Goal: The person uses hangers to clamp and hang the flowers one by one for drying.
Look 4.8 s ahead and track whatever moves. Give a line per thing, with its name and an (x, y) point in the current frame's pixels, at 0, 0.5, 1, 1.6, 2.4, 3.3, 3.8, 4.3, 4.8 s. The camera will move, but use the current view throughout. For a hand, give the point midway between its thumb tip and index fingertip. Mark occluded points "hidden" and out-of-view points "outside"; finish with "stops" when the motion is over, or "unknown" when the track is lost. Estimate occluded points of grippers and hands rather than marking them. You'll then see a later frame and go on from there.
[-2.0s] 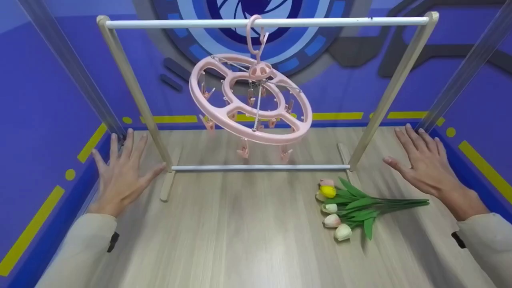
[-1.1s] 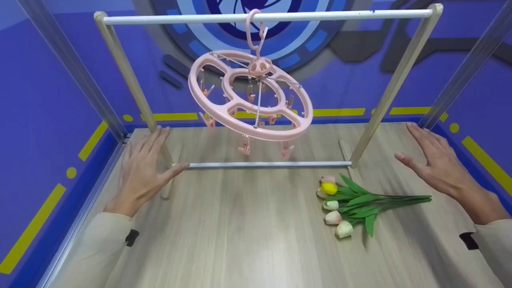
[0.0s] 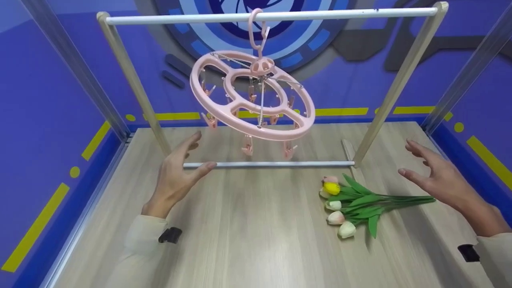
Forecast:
yellow tulip: (368, 194) (368, 194) (368, 194) (368, 194) (368, 194) (370, 194) (370, 181) (364, 174) (355, 173)
left hand: (211, 151) (227, 152) (240, 154) (252, 152) (249, 150) (245, 154) (247, 154) (250, 157) (254, 157)
right hand: (404, 159) (398, 168) (397, 176) (397, 185) (394, 200) (392, 202) (392, 189) (386, 183) (375, 180)

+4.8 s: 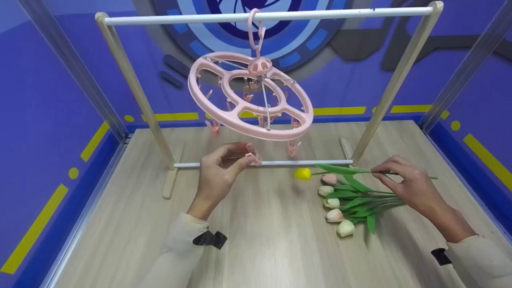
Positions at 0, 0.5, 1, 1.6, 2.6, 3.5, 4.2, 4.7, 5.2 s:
yellow tulip: (353, 171) (338, 172) (322, 169) (310, 172) (292, 169) (287, 166) (286, 166) (286, 166) (292, 165)
left hand: (254, 156) (258, 157) (263, 156) (273, 156) (285, 157) (288, 158) (287, 156) (279, 151) (251, 146)
right hand: (373, 178) (362, 176) (348, 174) (334, 175) (314, 171) (304, 170) (303, 170) (304, 169) (311, 167)

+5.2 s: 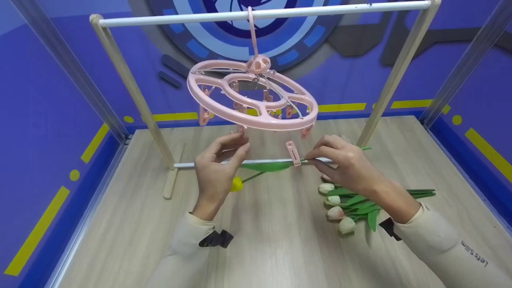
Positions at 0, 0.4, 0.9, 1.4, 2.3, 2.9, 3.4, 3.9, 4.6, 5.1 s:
yellow tulip: (290, 164) (290, 162) (293, 161) (295, 162) (305, 152) (298, 144) stops
left hand: (248, 145) (241, 142) (253, 142) (251, 141) (257, 146) (262, 150) (263, 151) stops
right hand: (310, 165) (315, 163) (317, 162) (318, 162) (322, 157) (325, 156) (342, 159) (365, 161) (379, 169) (384, 177)

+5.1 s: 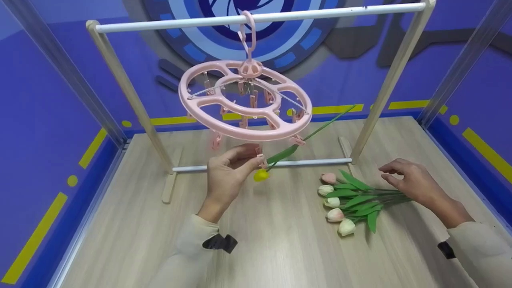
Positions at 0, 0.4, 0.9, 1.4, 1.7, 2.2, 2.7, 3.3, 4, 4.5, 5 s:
pink tulip: (364, 186) (364, 186) (364, 186) (367, 187) (370, 181) (371, 169) (360, 168) (345, 177) (326, 182) (313, 175) (295, 171)
left hand: (263, 156) (264, 157) (263, 157) (264, 157) (263, 157) (263, 157) (263, 156) (264, 156) (268, 156) (271, 156) (274, 155)
right hand: (383, 178) (384, 185) (385, 192) (386, 192) (386, 188) (383, 176) (373, 173) (360, 177) (341, 180) (327, 174) (313, 171)

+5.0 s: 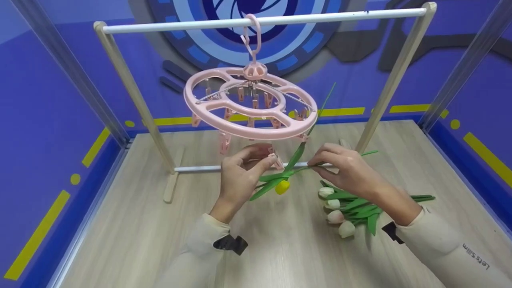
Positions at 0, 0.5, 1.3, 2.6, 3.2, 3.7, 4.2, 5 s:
pink tulip: (297, 170) (285, 168) (282, 167) (285, 166) (290, 164) (291, 164) (292, 162) (298, 155)
left hand: (276, 156) (278, 156) (278, 156) (246, 148) (239, 141) (243, 142) (244, 143) (260, 156)
right hand: (314, 172) (304, 170) (298, 169) (301, 169) (307, 166) (307, 166) (309, 166) (318, 159)

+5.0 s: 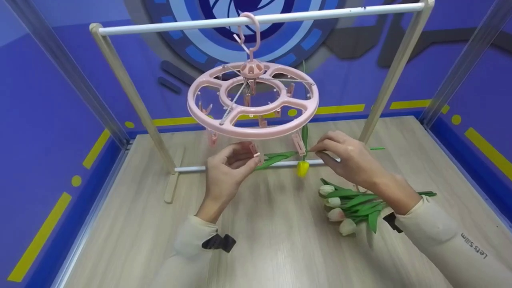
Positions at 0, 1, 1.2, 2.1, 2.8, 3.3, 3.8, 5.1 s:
white tulip: (366, 194) (366, 194) (366, 194) (366, 194) (366, 194) (369, 195) (368, 189) (342, 184)
right hand: (317, 157) (332, 159) (343, 160) (378, 178) (380, 192) (385, 198) (387, 192) (356, 186)

